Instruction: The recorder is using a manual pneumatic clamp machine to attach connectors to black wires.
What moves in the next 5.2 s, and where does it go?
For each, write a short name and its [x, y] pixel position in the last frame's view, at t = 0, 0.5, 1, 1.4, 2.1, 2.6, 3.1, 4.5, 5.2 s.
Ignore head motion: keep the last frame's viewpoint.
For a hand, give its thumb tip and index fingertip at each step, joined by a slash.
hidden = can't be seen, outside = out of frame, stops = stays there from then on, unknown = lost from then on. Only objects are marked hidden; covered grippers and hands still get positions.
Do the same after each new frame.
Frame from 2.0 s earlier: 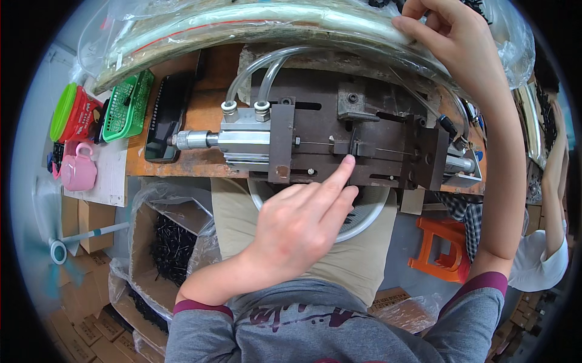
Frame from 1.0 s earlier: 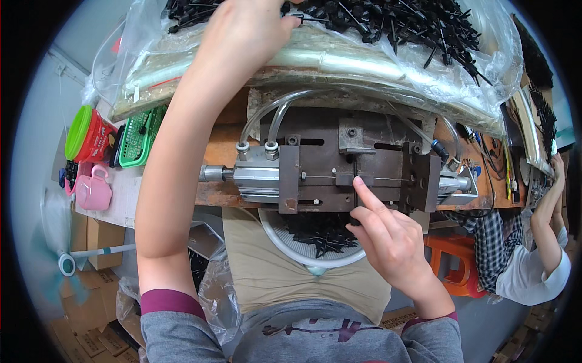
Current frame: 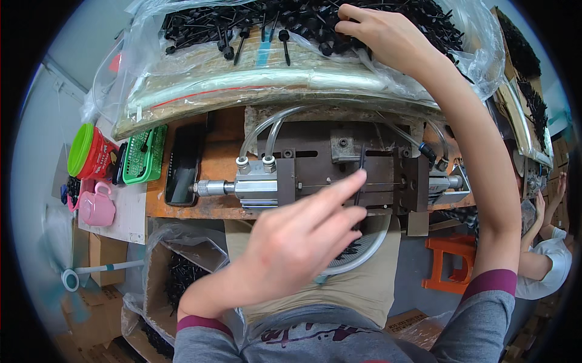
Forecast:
black plastic stem with cap: [360, 181] [348, 178] [348, 178] hidden hidden hidden hidden hidden hidden
bunch of black plastic stems: hidden [321, 50] [397, 16] [420, 66] [393, 224] [424, 208] [435, 212] [426, 221] [415, 219]
black plastic stem with cap: hidden hidden hidden hidden [367, 203] [361, 258] [347, 181] hidden hidden
left hand: [349, 239]/[355, 217] [346, 232]/[347, 218] [344, 230]/[346, 218] [360, 233]/[350, 182] [354, 241]/[354, 219] [356, 304]/[355, 269] [346, 232]/[348, 218] [348, 230]/[349, 215] [342, 241]/[350, 224]
right hand: [364, 37]/[348, 28] [345, 52]/[331, 40] [373, 24]/[372, 17] [430, 61]/[418, 46] [371, 231]/[379, 218] [421, 206]/[422, 192] [435, 207]/[435, 196] [413, 222]/[425, 212] [403, 214]/[410, 209]

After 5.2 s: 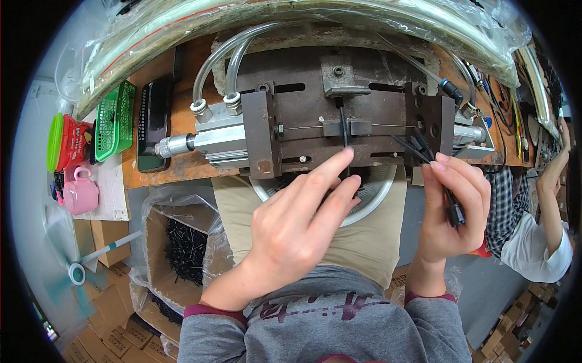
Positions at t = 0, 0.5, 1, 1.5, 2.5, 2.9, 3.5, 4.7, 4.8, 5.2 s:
bunch of black plastic stems: [438, 177] [440, 177] [420, 199] [453, 168] [430, 169] [458, 169] [407, 175] hidden hidden hidden
black plastic stem with cap: [346, 138] [349, 123] hidden hidden hidden hidden hidden hidden hidden hidden
black plastic stem with cap: hidden hidden [381, 225] [349, 131] hidden hidden hidden hidden hidden hidden
black plastic stem with cap: hidden hidden hidden hidden [351, 157] [348, 125] hidden hidden hidden hidden
black plastic stem with cap: hidden hidden hidden hidden hidden hidden hidden [341, 102] [346, 118] [350, 132]
left hand: [342, 199]/[352, 179] [346, 191]/[353, 164] [363, 264]/[366, 206] [340, 193]/[344, 176] [351, 217]/[359, 187] [345, 188]/[350, 167] outside [331, 192]/[338, 159] [338, 207]/[345, 182] [346, 207]/[348, 187]
right hand: [421, 168]/[433, 164] [439, 179]/[452, 167] [430, 193]/[435, 173] [453, 179]/[464, 168] [416, 171]/[443, 153] [434, 227]/[468, 170] [394, 188]/[405, 173] unknown

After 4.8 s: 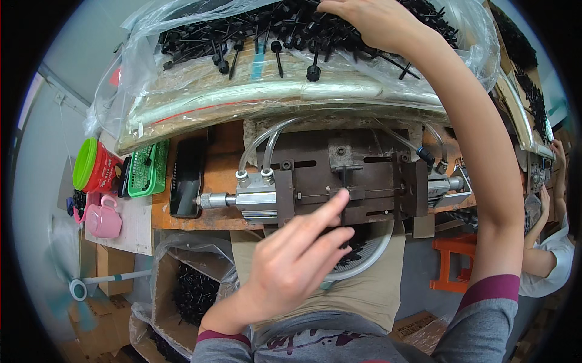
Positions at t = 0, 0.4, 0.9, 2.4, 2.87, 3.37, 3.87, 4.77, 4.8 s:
bunch of black plastic stems: hidden [333, 43] [327, 56] [450, 228] [444, 236] [385, 271] hidden hidden hidden
black plastic stem with cap: hidden hidden hidden [327, 203] [348, 189] [349, 204] hidden hidden hidden
black plastic stem with cap: hidden hidden hidden hidden hidden [386, 252] [348, 194] hidden hidden
black plastic stem with cap: hidden hidden hidden hidden hidden hidden [440, 268] [345, 223] [336, 215]
left hand: [340, 253]/[344, 234] [347, 255]/[348, 239] [348, 237]/[350, 224] [345, 236]/[347, 209] [347, 240]/[350, 222] [374, 279]/[384, 251] [342, 246]/[348, 230] [350, 272]/[348, 238] [345, 268]/[341, 236]
right hand: [352, 22]/[326, 9] [352, 54]/[332, 40] [334, 41]/[335, 38] [427, 212]/[419, 202] [413, 219]/[412, 206] [380, 238]/[382, 214] [390, 238]/[410, 211] [384, 155]/[369, 126] [384, 131]/[367, 101]

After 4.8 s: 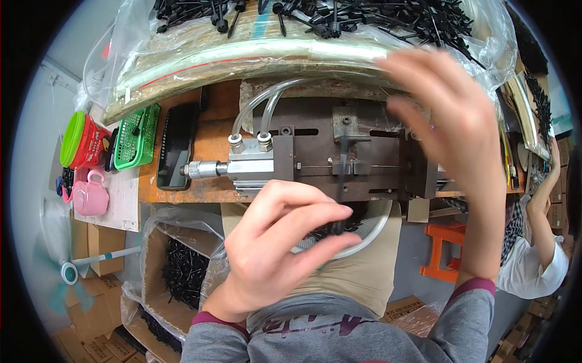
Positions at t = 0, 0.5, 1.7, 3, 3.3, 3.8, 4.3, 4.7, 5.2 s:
black plastic stem with cap: [341, 186] [354, 163] [358, 199] hidden hidden hidden hidden hidden hidden
bunch of black plastic stems: hidden [335, 16] [449, 1] [454, 181] [443, 191] [447, 167] [440, 211] [410, 225] [399, 228]
black plastic stem with cap: hidden hidden hidden hidden hidden [382, 247] [352, 164] [352, 159] [352, 188]
left hand: [347, 247]/[346, 210] [350, 218]/[350, 202] [360, 240]/[361, 215] [346, 215]/[351, 198] [353, 220]/[358, 194] [372, 274]/[379, 247] [344, 219]/[351, 202] [345, 215]/[350, 197] [358, 236]/[360, 208]
right hand: [399, 97]/[384, 61] [354, 15]/[342, 7] outside [479, 162]/[466, 155] [469, 170]/[455, 164] [468, 162]/[455, 155] [415, 196]/[442, 192] [398, 225]/[409, 204] [387, 220]/[396, 201]

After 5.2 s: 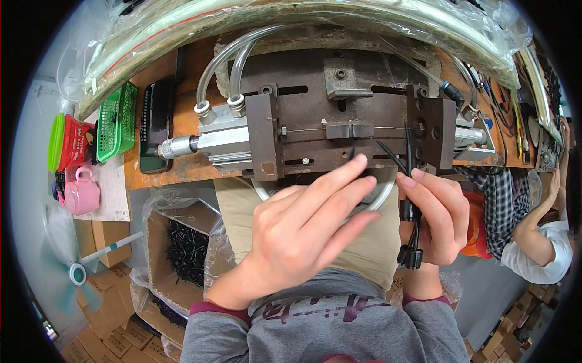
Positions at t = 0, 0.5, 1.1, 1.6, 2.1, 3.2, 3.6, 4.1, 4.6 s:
bunch of black plastic stems: [409, 207] [383, 220] [435, 209] [436, 207] [417, 220] [421, 233] [393, 227] hidden hidden
black plastic stem with cap: hidden [374, 193] [354, 139] [352, 123] [352, 122] hidden hidden hidden hidden
black plastic stem with cap: hidden hidden hidden hidden hidden [351, 122] [343, 170] hidden hidden
black plastic stem with cap: hidden hidden hidden hidden hidden hidden [383, 217] [352, 128] [352, 120]
black plastic stem with cap: hidden hidden hidden hidden hidden hidden hidden [430, 238] [417, 175]
left hand: [361, 214]/[362, 184] [374, 244]/[372, 212] [352, 201]/[356, 181] [353, 187]/[353, 167] [350, 190]/[352, 169] [349, 192]/[355, 165] [372, 259]/[382, 226] [347, 191]/[350, 172] [347, 185]/[351, 168]
right hand: [395, 196]/[405, 175] [366, 223]/[374, 195] [409, 187]/[452, 179] [402, 189]/[433, 175] [389, 200]/[407, 190] [395, 190]/[404, 173] [378, 203]/[384, 172] [378, 263]/[436, 162] [380, 206]/[411, 183]

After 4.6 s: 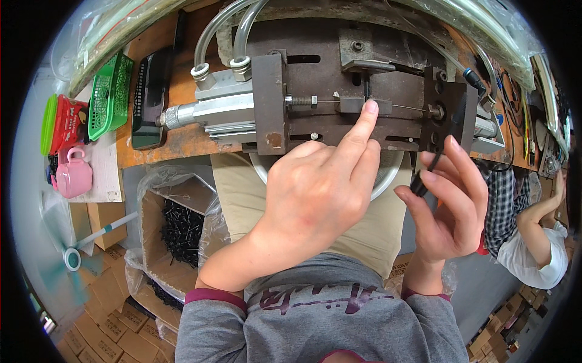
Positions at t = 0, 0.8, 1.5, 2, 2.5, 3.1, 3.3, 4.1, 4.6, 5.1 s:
black plastic stem with cap: [435, 162] [367, 120] hidden hidden hidden hidden hidden hidden hidden hidden
black plastic stem with cap: hidden hidden hidden outside [365, 117] [363, 98] [374, 104] hidden hidden hidden
black plastic stem with cap: hidden hidden hidden hidden outside outside [423, 128] [364, 102] hidden hidden
black plastic stem with cap: hidden hidden hidden hidden hidden hidden [416, 85] [483, 126] [363, 119] [374, 119]
left hand: [356, 166]/[363, 148] [332, 236]/[337, 221] outside [292, 17]/outside [357, 189]/[362, 169] [360, 174]/[365, 147] [389, 192]/[404, 134] [360, 173]/[366, 151] unknown
right hand: [392, 191]/[428, 170] [366, 165]/[369, 146] unknown

